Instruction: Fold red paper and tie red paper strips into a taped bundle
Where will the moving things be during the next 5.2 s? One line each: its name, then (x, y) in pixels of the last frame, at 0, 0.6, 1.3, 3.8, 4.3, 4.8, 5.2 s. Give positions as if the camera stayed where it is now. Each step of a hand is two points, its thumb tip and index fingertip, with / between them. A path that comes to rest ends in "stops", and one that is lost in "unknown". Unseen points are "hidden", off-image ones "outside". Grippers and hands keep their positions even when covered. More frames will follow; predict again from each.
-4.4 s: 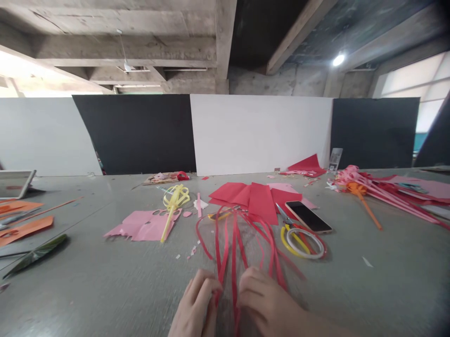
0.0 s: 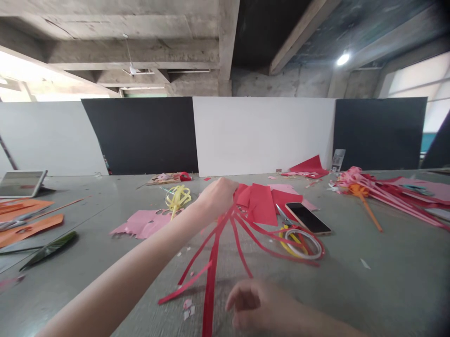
red paper strip bundle: (225, 229) (212, 251) (220, 246) hidden hidden (213, 241) (213, 243)
white tape roll: (303, 243) (303, 243) (303, 243) (307, 228) (308, 212) (252, 267) (252, 260)
left hand: (227, 194)/(235, 197) (255, 230)/(267, 232) (227, 209)/(232, 207) unknown
right hand: (233, 331)/(228, 311) (228, 303)/(229, 289) (255, 242)/(257, 252) (322, 229)/(318, 230) (316, 221)/(307, 222) (270, 280)/(260, 271) (260, 284)/(256, 285)

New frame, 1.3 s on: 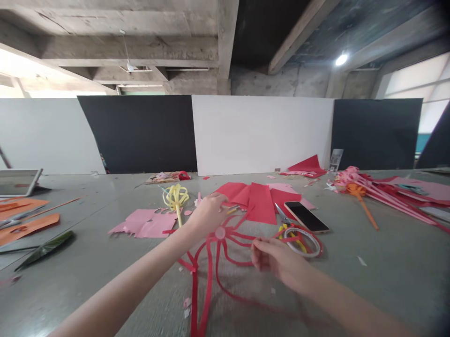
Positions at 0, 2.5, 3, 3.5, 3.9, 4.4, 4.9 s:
white tape roll: (302, 242) (305, 226) (306, 210) (250, 264) (250, 257) (259, 264) (260, 278)
right hand: (255, 241)/(256, 251) (320, 228)/(317, 228) (314, 219)/(306, 221) (270, 278)/(260, 269) (259, 282)/(256, 284) (259, 287)/(254, 288) (256, 294)/(253, 291)

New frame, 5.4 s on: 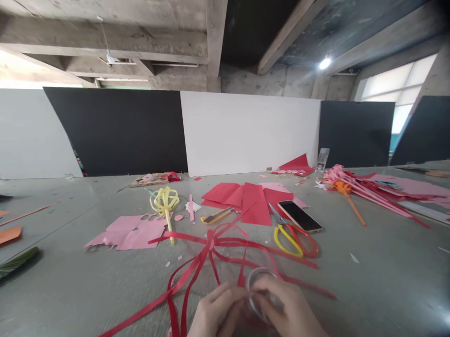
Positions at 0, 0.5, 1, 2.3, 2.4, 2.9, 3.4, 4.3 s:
white tape roll: (262, 290) (265, 296) (267, 285) (267, 283) (268, 282) (263, 281) (263, 283) (262, 287)
left hand: (240, 302)/(253, 301) (241, 283)/(244, 297) (249, 293)/(248, 313) (251, 298)/(256, 313) (250, 297)/(255, 314) (244, 303)/(250, 305) (240, 306)/(242, 320) (241, 315)/(237, 322)
right hand: (259, 295)/(252, 300) (256, 281)/(259, 296) (250, 293)/(253, 308) (248, 296)/(253, 310) (248, 294)/(252, 310) (256, 297)/(258, 309) (260, 303)/(255, 316) (261, 305)/(262, 330)

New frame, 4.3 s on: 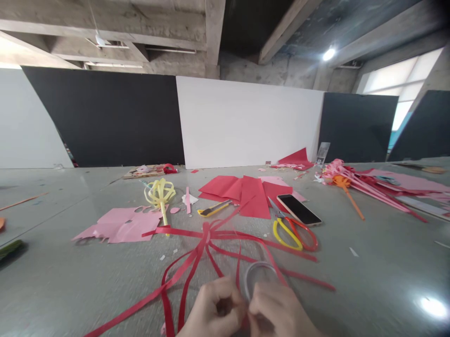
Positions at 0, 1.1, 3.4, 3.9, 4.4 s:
white tape roll: (262, 283) (260, 291) (279, 274) stops
left hand: (238, 312)/(234, 320) (232, 266)/(227, 284) unknown
right hand: (260, 302)/(261, 329) (266, 313)/(263, 330) (285, 238)/(283, 241) stops

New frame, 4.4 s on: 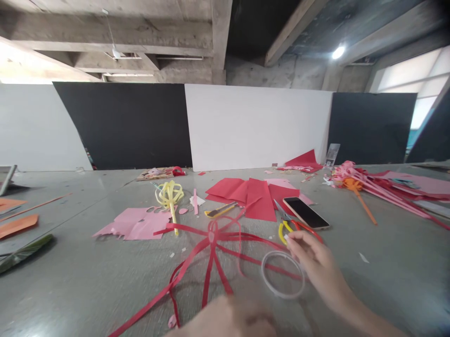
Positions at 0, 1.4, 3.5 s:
red paper strip bundle: (213, 245) (212, 240) (189, 250)
white tape roll: (283, 274) (293, 269) hidden
left hand: outside (232, 267)/(226, 241) (190, 237)/(185, 239)
right hand: (287, 239)/(287, 244) (322, 217)/(318, 221) (366, 194)/(366, 201)

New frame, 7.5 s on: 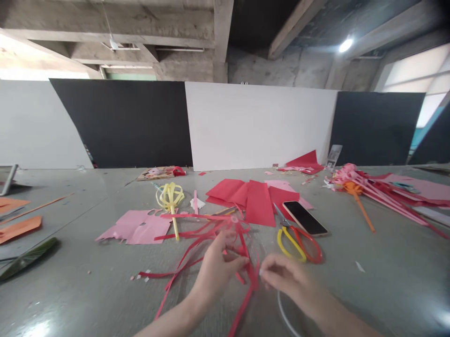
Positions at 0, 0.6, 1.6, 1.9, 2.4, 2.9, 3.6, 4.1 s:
white tape roll: (292, 316) (279, 314) (293, 317) (282, 321) stops
left hand: (245, 258)/(239, 237) (251, 257)/(252, 258) (245, 268)/(241, 249) (246, 271)/(241, 251) (247, 271)/(244, 255) (246, 272)/(248, 269) (246, 265)/(248, 280) (242, 270)/(245, 283)
right hand: (261, 272)/(263, 280) (249, 267)/(247, 274) (256, 270)/(249, 237) (252, 273)/(249, 238) (254, 276)/(248, 243) (256, 270)/(249, 244) (255, 268)/(247, 262) (257, 268)/(256, 277)

